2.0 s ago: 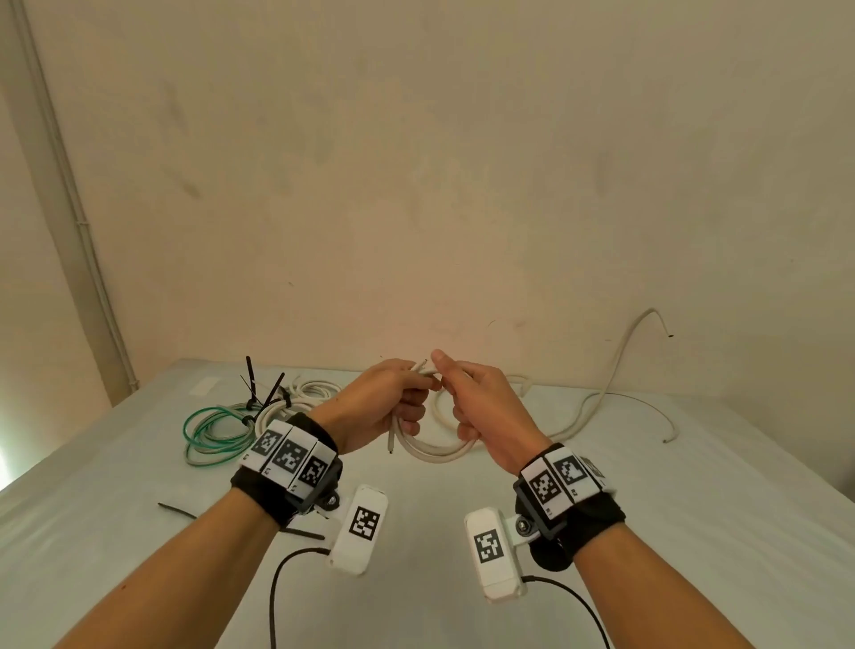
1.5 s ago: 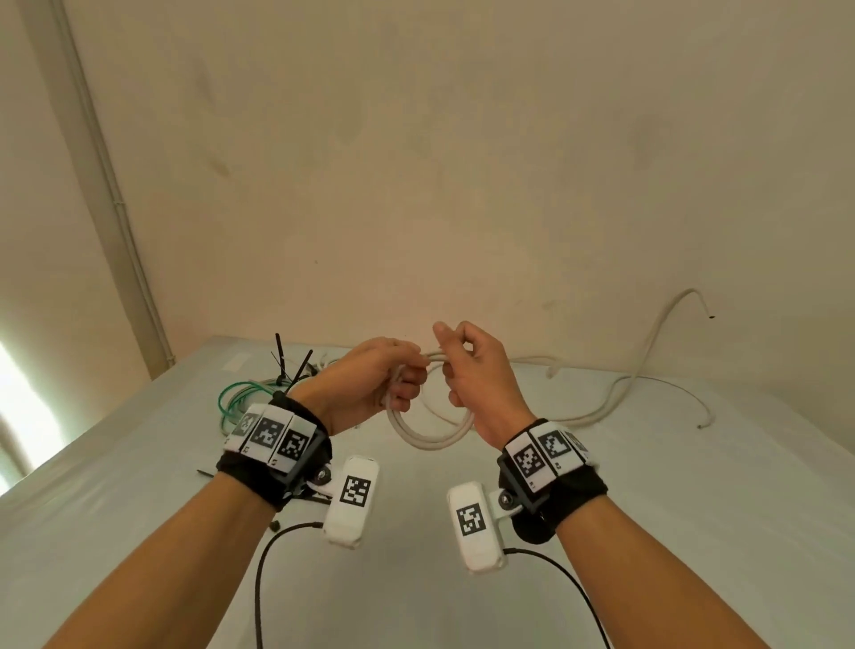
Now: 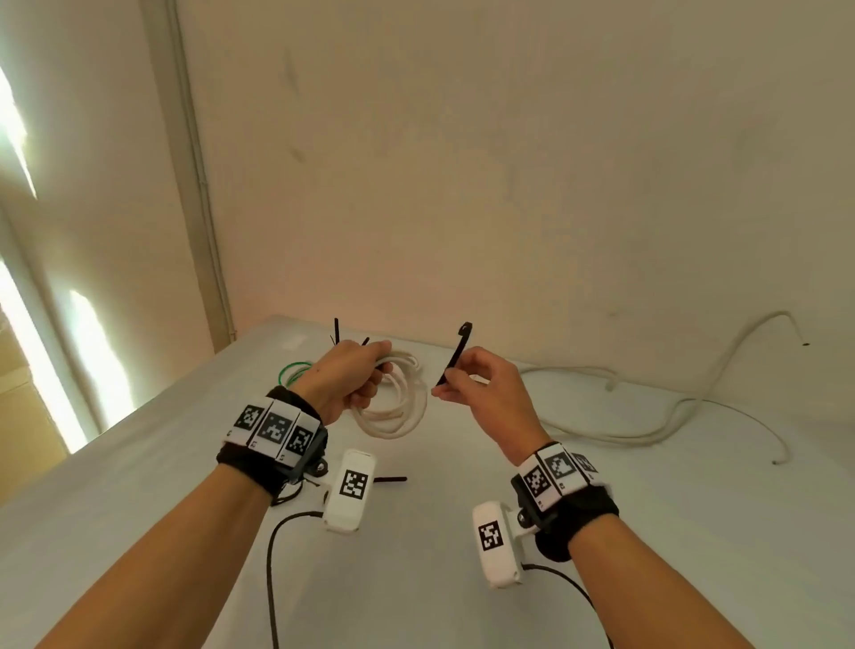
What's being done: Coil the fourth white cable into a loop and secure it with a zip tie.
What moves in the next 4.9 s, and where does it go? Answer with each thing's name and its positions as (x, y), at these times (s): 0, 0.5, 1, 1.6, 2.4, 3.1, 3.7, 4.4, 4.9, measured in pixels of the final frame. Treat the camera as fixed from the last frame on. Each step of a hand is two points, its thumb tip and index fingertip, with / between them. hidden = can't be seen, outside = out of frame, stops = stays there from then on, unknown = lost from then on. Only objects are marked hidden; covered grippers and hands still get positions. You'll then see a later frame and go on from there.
white cable: (390, 401) (486, 412) (517, 405) (520, 414) (529, 422) (521, 426) (516, 439) (516, 433) (505, 435)
black zip tie: (456, 353) (494, 361) (524, 367) (528, 361) (541, 361) (522, 366) (522, 372) (526, 377) (520, 381)
left hand: (389, 344)/(392, 371) (516, 355)/(505, 357) (534, 350)/(553, 348) (535, 347)/(557, 379) (535, 365)/(548, 369) (527, 360)/(529, 378) (530, 364)/(530, 386) (530, 360)/(533, 378) (528, 366)/(536, 390)
right hand: (452, 372)/(452, 376) (489, 379)/(494, 373) (559, 346)/(540, 376) (559, 337)/(517, 377) (552, 357)/(570, 342) (537, 361)/(527, 355) (536, 362)/(524, 353) (538, 365)/(532, 358) (540, 356)/(525, 362)

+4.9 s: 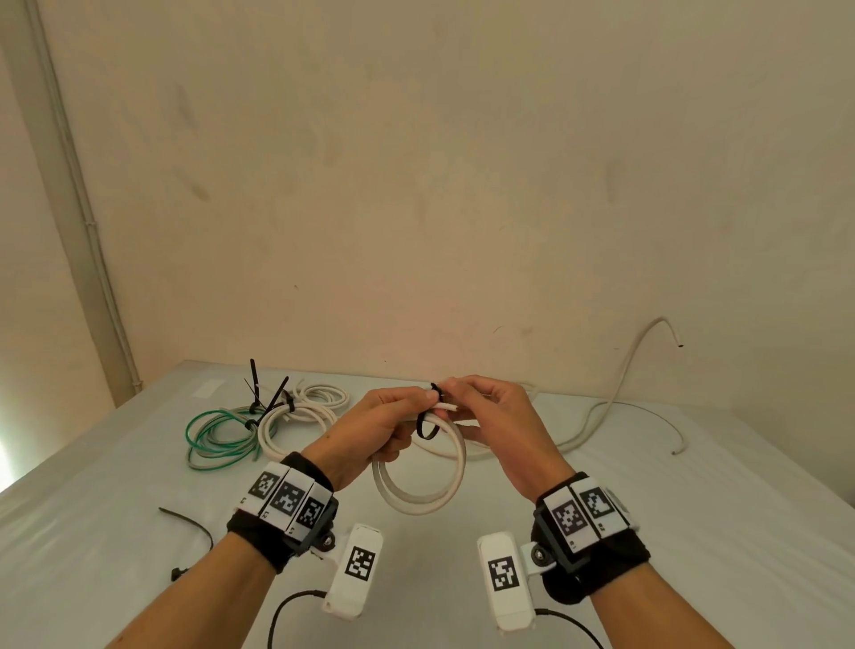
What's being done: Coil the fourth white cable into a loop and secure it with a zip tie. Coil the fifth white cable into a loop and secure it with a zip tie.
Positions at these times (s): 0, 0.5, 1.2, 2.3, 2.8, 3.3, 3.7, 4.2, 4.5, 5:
white cable: (419, 466) (421, 465) (435, 464) (465, 471) (454, 474) (409, 410) (376, 426) (289, 432) (288, 428) (296, 426)
black zip tie: (430, 409) (427, 424) (435, 417) (457, 381) (451, 378) (403, 328) (384, 351) (298, 377) stops
left hand: (437, 393)/(446, 416) (443, 396)/(439, 418) (442, 397)/(446, 409) (459, 406)/(455, 425) (452, 408)/(465, 420) (398, 371)/(408, 354) (360, 418)/(364, 424) (275, 434)/(265, 435) (281, 423)/(258, 433) (312, 437)/(304, 445)
right hand: (447, 382)/(435, 389) (441, 386)/(445, 396) (444, 380)/(447, 383) (456, 352)/(456, 359) (447, 353)/(448, 358) (434, 376)/(425, 399) (402, 404)/(395, 415) (380, 466)/(383, 479) (387, 475)/(388, 486) (404, 455)/(410, 463)

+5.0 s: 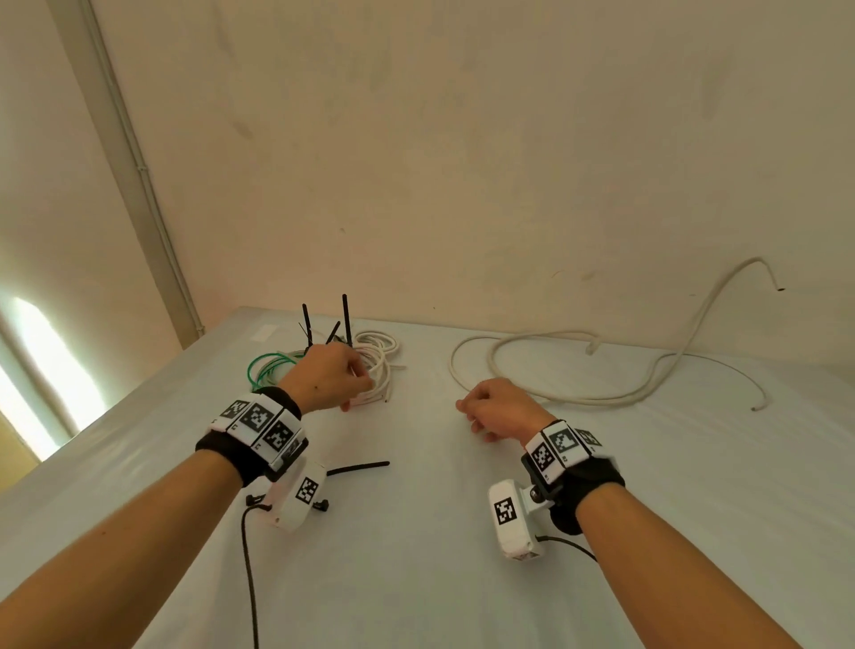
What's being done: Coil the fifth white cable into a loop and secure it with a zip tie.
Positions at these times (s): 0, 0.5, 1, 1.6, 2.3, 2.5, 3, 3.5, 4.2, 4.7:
thick white cable: (617, 401) (618, 394) (585, 343) (574, 363) (546, 391) (563, 371) (585, 321) (524, 328) (518, 332) (549, 353)
left hand: (367, 381)/(360, 388) (476, 395)/(472, 399) (532, 311)/(522, 310) (478, 313)/(477, 307) (476, 287)/(510, 271) (499, 280)/(505, 273) (514, 285)/(512, 312) (467, 282)/(472, 300) (435, 255)/(449, 295) (405, 277)/(421, 283)
right hand: (459, 401)/(465, 409) (567, 399)/(558, 397) (589, 305)/(584, 297) (564, 344)/(593, 398) (578, 310)/(576, 354) (594, 301)/(588, 341) (580, 309)/(571, 327) (536, 346)/(538, 383) (538, 353)/(517, 345) (565, 351)/(561, 350)

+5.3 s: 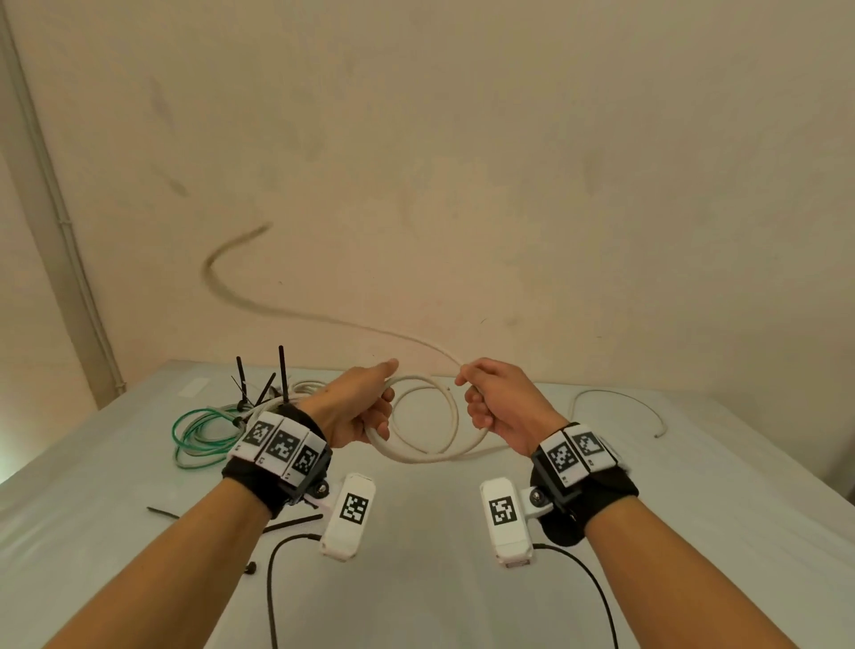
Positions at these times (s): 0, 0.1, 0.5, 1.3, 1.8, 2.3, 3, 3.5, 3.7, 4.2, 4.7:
thick white cable: (425, 412) (425, 418) (433, 406) (443, 361) (449, 361) (402, 346) (413, 342) (437, 366) (429, 368) (442, 397) (432, 389)
left hand: (395, 361)/(389, 395) (408, 369)/(395, 401) (431, 389)/(424, 389) (427, 309)/(423, 281) (447, 284)/(445, 308) (413, 275)/(387, 315) (357, 299)/(366, 327) (410, 318)/(394, 346) (407, 322)/(388, 350) (447, 363)/(438, 378) (410, 346)/(385, 323)
right hand: (467, 373)/(458, 383) (458, 367)/(448, 380) (462, 351)/(443, 372) (452, 296)/(457, 340) (463, 263)/(478, 312) (457, 350)/(454, 362) (473, 345)/(444, 354) (488, 337)/(468, 353) (478, 335)/(455, 350) (479, 335)/(454, 367) (463, 334)/(452, 374)

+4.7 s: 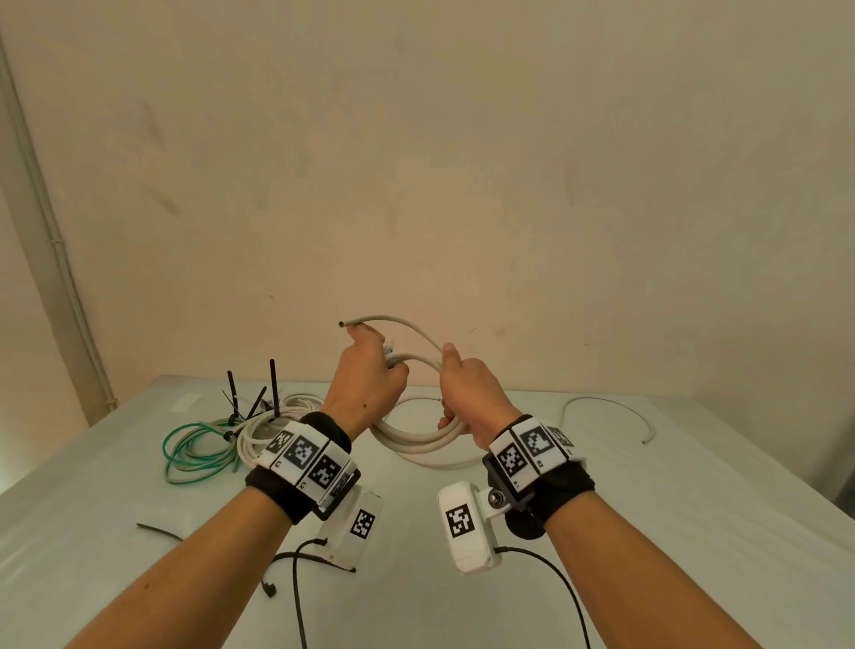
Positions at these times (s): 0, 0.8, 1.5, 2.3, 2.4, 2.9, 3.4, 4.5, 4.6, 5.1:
thick white cable: (418, 399) (423, 405) (422, 415) (384, 421) (365, 413) (283, 425) (294, 428) (341, 415) (340, 410) (357, 415)
black zip tie: (297, 554) (297, 554) (297, 554) (297, 554) (297, 554) (297, 559) (345, 488) (363, 422) (365, 416) (372, 396)
left hand: (397, 358)/(372, 335) (399, 362)/(394, 361) (397, 381)/(393, 386) (389, 351)/(360, 381) (368, 348)/(341, 377) (272, 382)/(235, 395) (290, 377)/(260, 397) (334, 380)/(316, 389) (327, 373)/(312, 389) (351, 366)/(328, 392)
right hand: (448, 345)/(438, 384) (439, 337)/(432, 379) (439, 350)/(430, 389) (408, 346)/(397, 379) (399, 352)/(384, 385) (322, 565)/(338, 546) (375, 499)/(358, 467) (387, 410)/(386, 415) (387, 412)/(383, 415) (391, 378)/(406, 408)

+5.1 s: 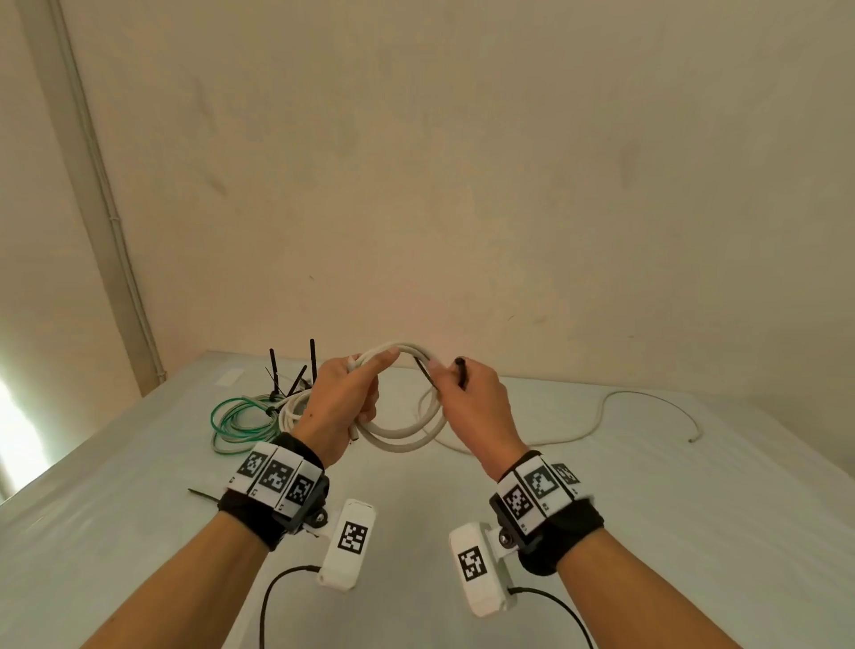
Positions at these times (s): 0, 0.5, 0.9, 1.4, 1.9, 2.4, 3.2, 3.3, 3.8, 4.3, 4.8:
thick white cable: (399, 397) (379, 414) (383, 426) (397, 436) (401, 433) (398, 460) (433, 419) (435, 417) (499, 409) (467, 396) (461, 407)
black zip tie: (433, 377) (450, 408) (435, 415) (428, 385) (433, 378) (409, 420) (445, 395) (446, 395) (510, 393) (486, 383) (482, 384)
left hand: (395, 348)/(372, 373) (381, 349)/(374, 374) (370, 372)/(392, 387) (389, 375)/(404, 389) (384, 368)/(409, 397) (397, 387)/(400, 416) (388, 366)/(399, 378) (390, 371)/(403, 380) (310, 331)/(341, 336) (454, 343)/(450, 356) (451, 332)/(455, 361)
right hand: (435, 362)/(449, 393) (476, 385)/(460, 370) (453, 390)/(435, 386) (389, 372)/(401, 379) (397, 364)/(411, 364) (398, 411)/(412, 384) (448, 370)/(462, 374) (453, 369)/(466, 372) (524, 375)/(530, 377) (494, 359)/(503, 357) (480, 358)/(497, 362)

